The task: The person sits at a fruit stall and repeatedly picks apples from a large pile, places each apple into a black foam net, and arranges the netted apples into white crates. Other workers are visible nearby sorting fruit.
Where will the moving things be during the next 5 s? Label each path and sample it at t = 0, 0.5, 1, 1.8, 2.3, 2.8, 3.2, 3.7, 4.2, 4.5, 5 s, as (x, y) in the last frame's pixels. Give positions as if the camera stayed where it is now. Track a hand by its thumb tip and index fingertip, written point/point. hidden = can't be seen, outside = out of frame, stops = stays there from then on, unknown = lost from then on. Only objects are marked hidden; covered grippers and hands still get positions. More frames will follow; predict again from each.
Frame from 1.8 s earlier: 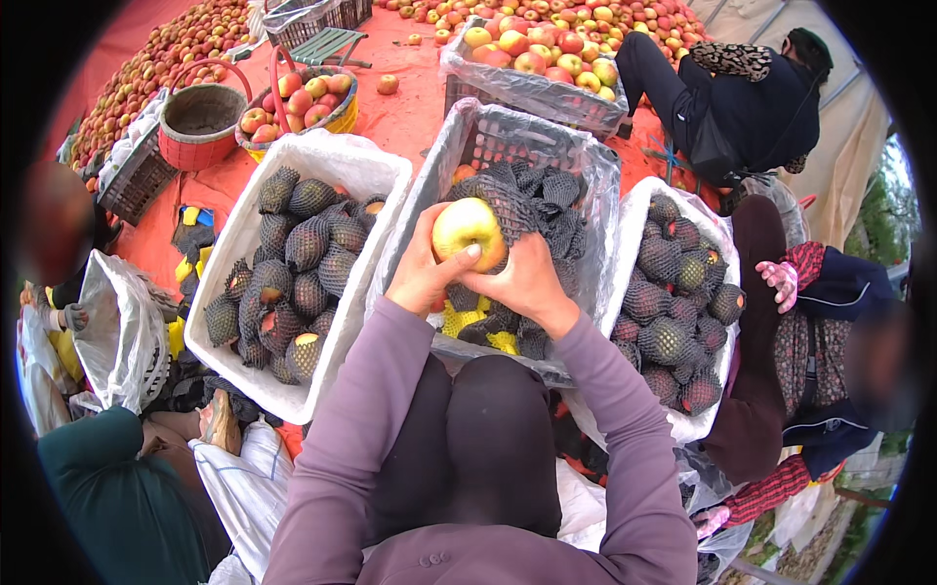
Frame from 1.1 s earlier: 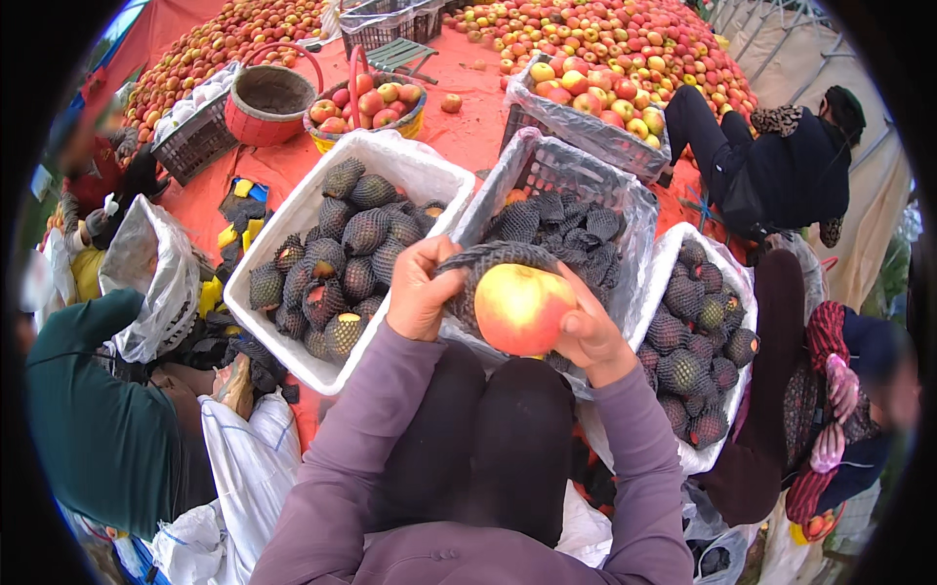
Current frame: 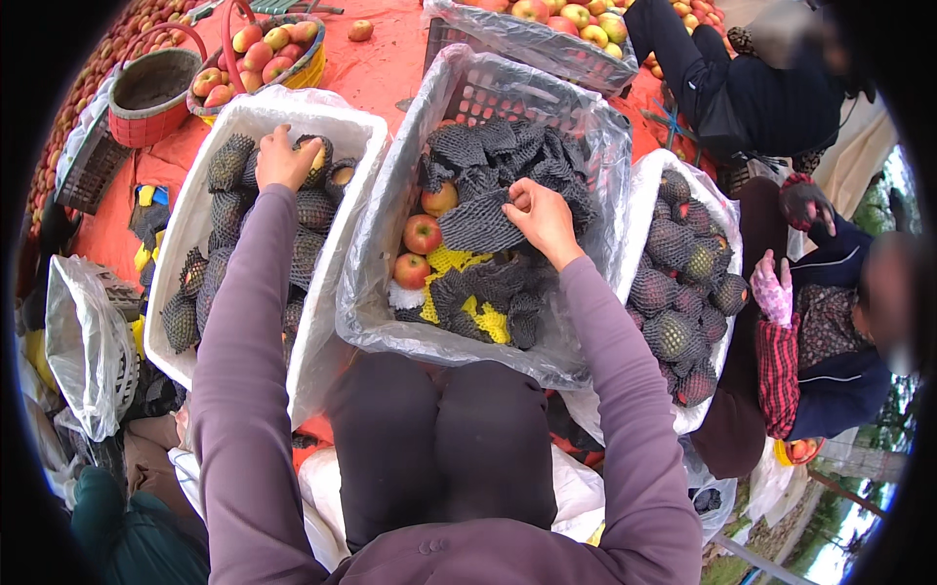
red apple: (411, 271) (411, 271) hidden hidden hidden (426, 192) (500, 241) (521, 330) (333, 265) (188, 255) (194, 240)
black foam net: (480, 222) (522, 256) (535, 223) (420, 266) (420, 251) (589, 199) (598, 276) (442, 347) (320, 274) (187, 256) (194, 240)
left hand: (316, 137)/(289, 121) (529, 220)/(513, 201) (474, 257)/(498, 212) (383, 220)/(365, 178) (379, 203)/(368, 177) (400, 231)/(448, 174) (436, 282)/(437, 207) (448, 321)/(420, 330) (306, 260)/(291, 225) (182, 235)/(166, 244) (318, 187)/(323, 175)
right hand: (509, 209)/(515, 201) (511, 252)/(511, 221) (542, 267)/(537, 243) (420, 278)/(413, 265) (412, 274)/(408, 261) (562, 194)/(556, 159) (525, 331)/(529, 235) (555, 375)/(508, 270) (457, 317)/(446, 245) (492, 239)/(494, 204) (499, 215)/(506, 193)

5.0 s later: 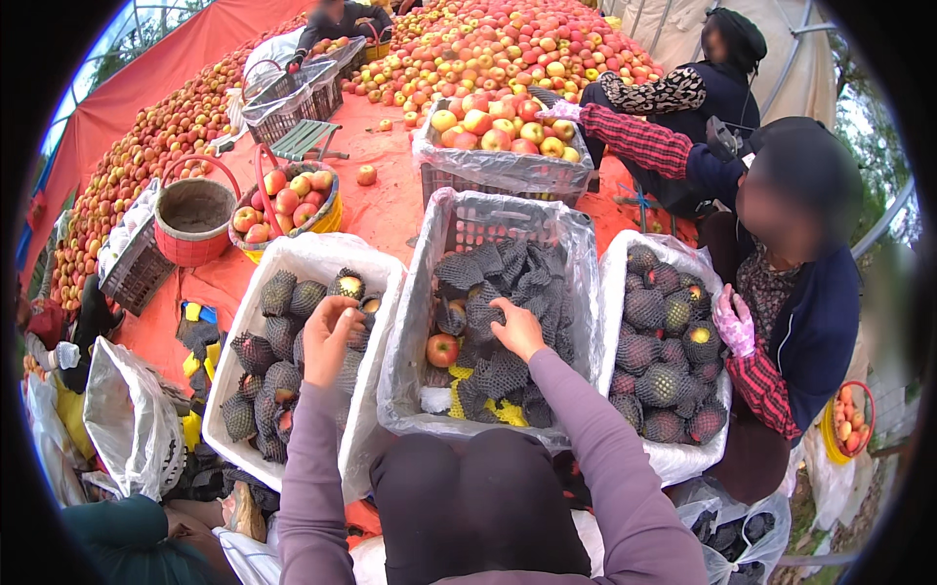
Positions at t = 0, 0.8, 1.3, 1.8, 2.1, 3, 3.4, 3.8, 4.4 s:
yellow-red apple: (442, 350) hidden hidden hidden hidden (450, 356) (487, 364) (512, 389) (514, 406)
black foam net: (485, 312) (518, 356) (508, 352) (538, 271) (436, 344) (479, 311) (528, 334) (461, 398) (456, 399)
left hand: (351, 315)/(353, 306) (515, 340)/(498, 323) (497, 356)/(501, 339) (423, 356)/(397, 327) (397, 352)/(381, 332) (449, 349)/(448, 313) (411, 344)/(441, 318) (462, 363)/(482, 342) (452, 379)/(471, 354)
right hand: (494, 323)/(496, 305) (516, 348)/(530, 337) (505, 369)/(498, 364) (535, 281)/(531, 254) (430, 361)/(427, 347) (462, 383)/(480, 345) (499, 402)/(491, 349) (569, 376)/(491, 355) (576, 388)/(492, 361)

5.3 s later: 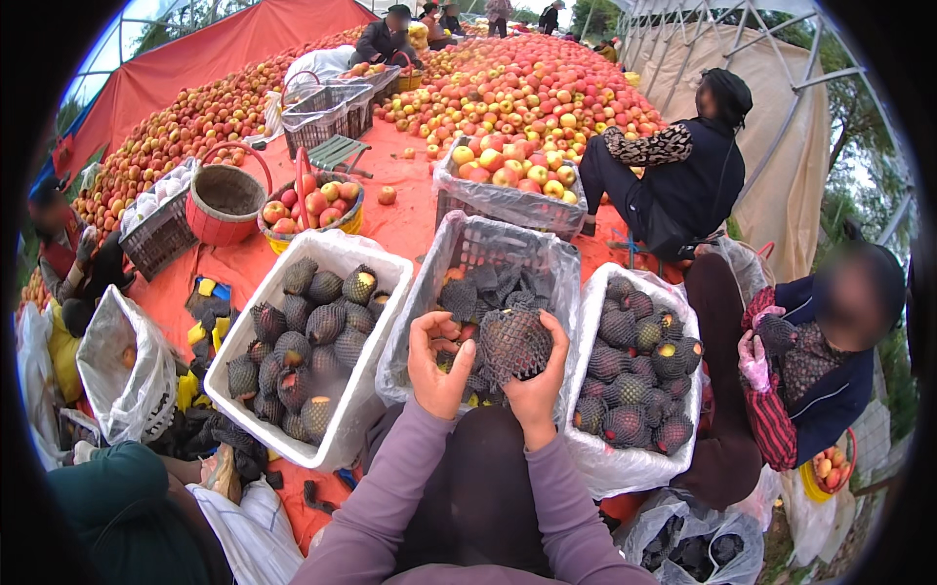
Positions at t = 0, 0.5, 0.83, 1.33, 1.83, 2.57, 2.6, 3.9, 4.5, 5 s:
yellow-red apple: (514, 344) (420, 322) (311, 367) (331, 374) stops
black foam net: (514, 344) (420, 322) (311, 367) (331, 374) stops
red-yellow apple: hidden hidden hidden hidden (439, 309) (439, 309) (439, 309) (439, 309) (439, 309) (440, 330)
black foam net: hidden hidden hidden hidden (504, 332) (494, 294) (488, 291) (494, 300) (513, 283) (462, 315)
left hand: (473, 347)/(455, 322) (425, 331)/(403, 307) (316, 368)/(292, 339) (465, 274)/(459, 261) (396, 289)/(387, 276) (481, 301)/(478, 278) (479, 297)/(474, 274) (476, 318)/(468, 300) (530, 337)/(527, 320) (568, 357)/(562, 352)
right hand: (493, 360)/(539, 318) (465, 380)/(466, 339) (449, 386)/(447, 347) (516, 117)/(547, 90) (504, 325)/(503, 315) (492, 310)/(503, 281) (488, 310)/(496, 276) (488, 336)/(488, 335) (506, 290)/(511, 287) (454, 338)/(455, 335)

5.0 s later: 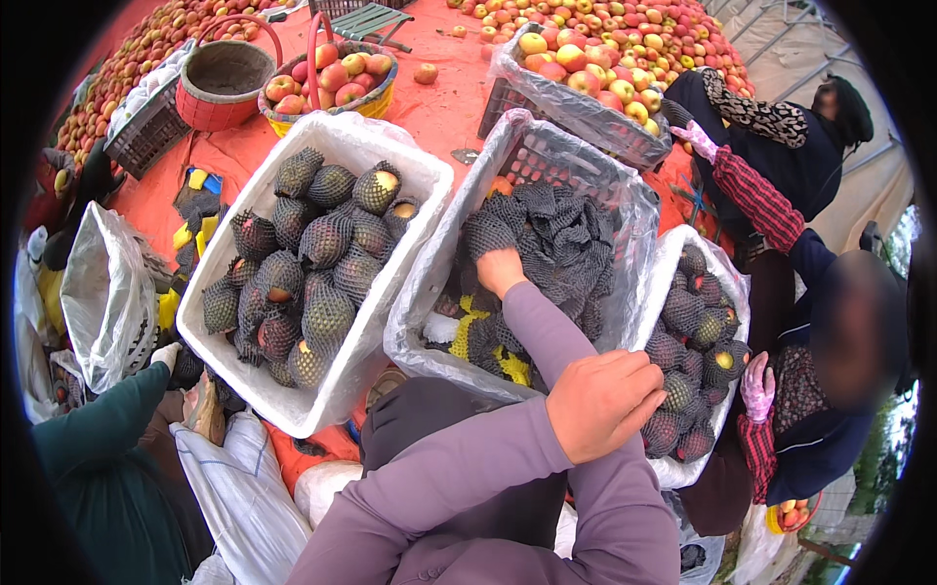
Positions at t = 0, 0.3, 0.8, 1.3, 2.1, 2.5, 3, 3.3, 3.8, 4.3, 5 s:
red-yellow apple: (469, 270) (464, 268) (528, 261) (591, 311) (574, 342) (316, 258) (315, 274) stops
black foam net: (490, 234) (486, 250) (569, 239) (623, 279) (551, 307) (316, 257) (315, 274) stops
black foam net: hidden hidden hidden hidden hidden hidden hidden hidden (502, 289) (508, 258) (541, 252)
left hand: (652, 394)/(648, 388) (643, 370)/(638, 364) (537, 259)/(501, 226) (587, 314)/(557, 245) (540, 351)/(506, 348) (341, 270)/(289, 232) unknown
right hand: (479, 265)/(479, 261) (463, 256)/(462, 244) (515, 286)/(534, 232) (606, 309)/(577, 276) (577, 348)/(583, 273) (512, 290)/(528, 247) (492, 295)/(490, 286) (488, 289)/(489, 288) (485, 314)/(482, 301) (512, 276)/(524, 276) (558, 284)/(575, 269)

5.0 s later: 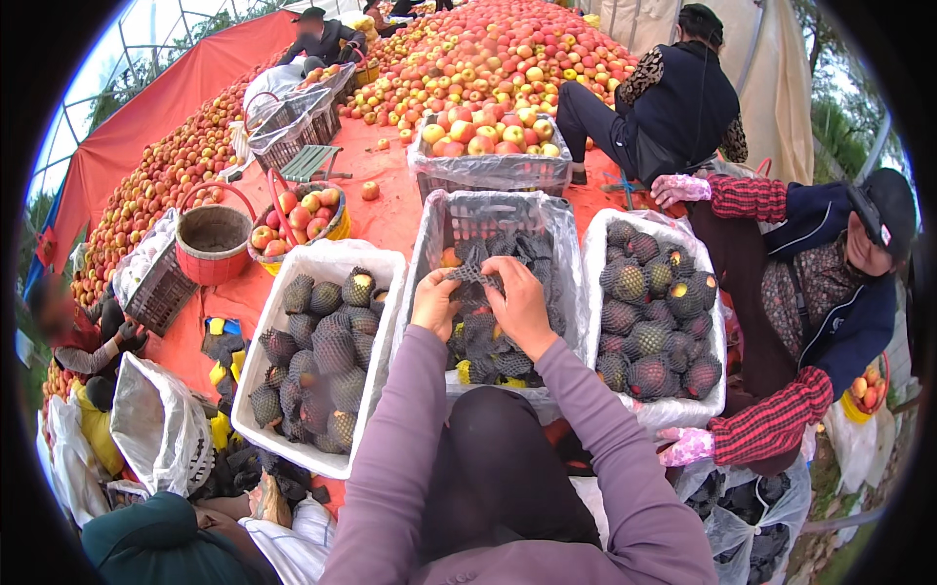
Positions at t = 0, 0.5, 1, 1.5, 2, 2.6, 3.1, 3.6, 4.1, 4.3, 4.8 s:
red apple: hidden hidden hidden hidden hidden (491, 307) (488, 298) (485, 290) (483, 282) (498, 279) (517, 304)
black foam net: (471, 273) (464, 270) (463, 283) (469, 281) (478, 265) (496, 298) (505, 314) (509, 310) (494, 246) (471, 286) (478, 308)
left hand: (459, 277)/(457, 270) (448, 273)/(444, 264) (462, 280)/(450, 281) (482, 279)/(465, 278) (442, 269)/(427, 266) (443, 268)/(443, 262) (429, 268)/(432, 260) (433, 265)/(435, 260) (460, 264)/(471, 266) (437, 268)/(454, 266) (470, 323)/(486, 278)
right hand: (490, 288)/(492, 271) (490, 281)/(487, 262) (481, 317)/(475, 302) (475, 268)/(462, 277) (504, 247)/(491, 242) (454, 358)/(442, 341) (493, 326)/(496, 329) (499, 337)/(500, 326) (471, 308)/(481, 275) (518, 290)/(499, 257) (549, 298)/(502, 275)

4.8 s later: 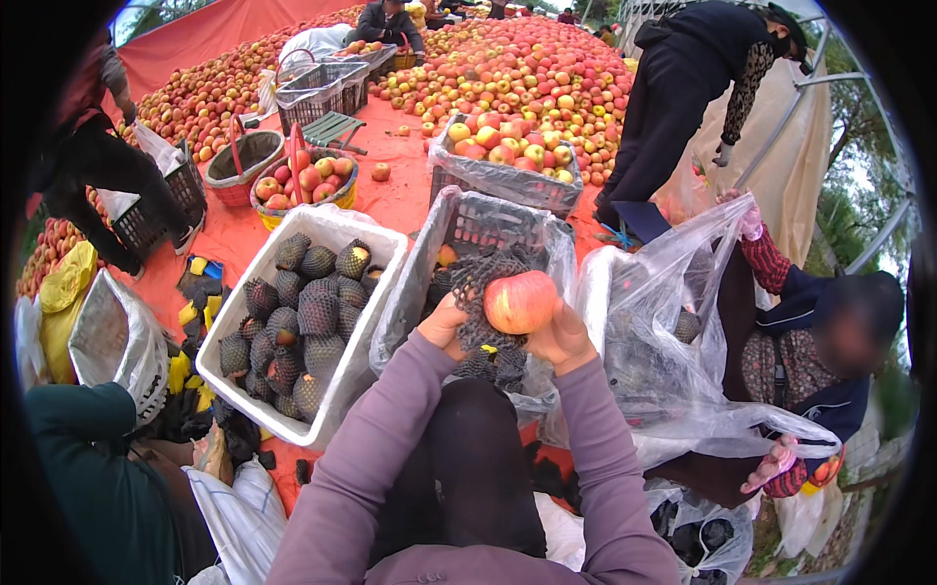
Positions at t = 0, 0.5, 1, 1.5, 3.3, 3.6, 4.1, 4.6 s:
red apple: (521, 303) (470, 287) (297, 280) (314, 263) stops
black foam net: (480, 300) (468, 288) (297, 277) (314, 263) stops
black foam net: hidden hidden hidden (494, 292) (482, 273) (480, 279) (488, 264) (525, 256)
left hand: (474, 309)/(496, 273) (457, 269)/(466, 258) (305, 265)/(274, 256) (493, 302)/(493, 273) (457, 253)/(457, 247) (474, 257)/(474, 250) (470, 266)/(455, 248) (468, 251)/(486, 248)
right hand: (554, 302)/(511, 274) (480, 304)/(486, 250) (473, 356)/(468, 345) (504, 296)/(502, 299) (449, 298)/(455, 286) (476, 296)/(480, 296) (466, 289)/(475, 286) (521, 249)/(505, 247)

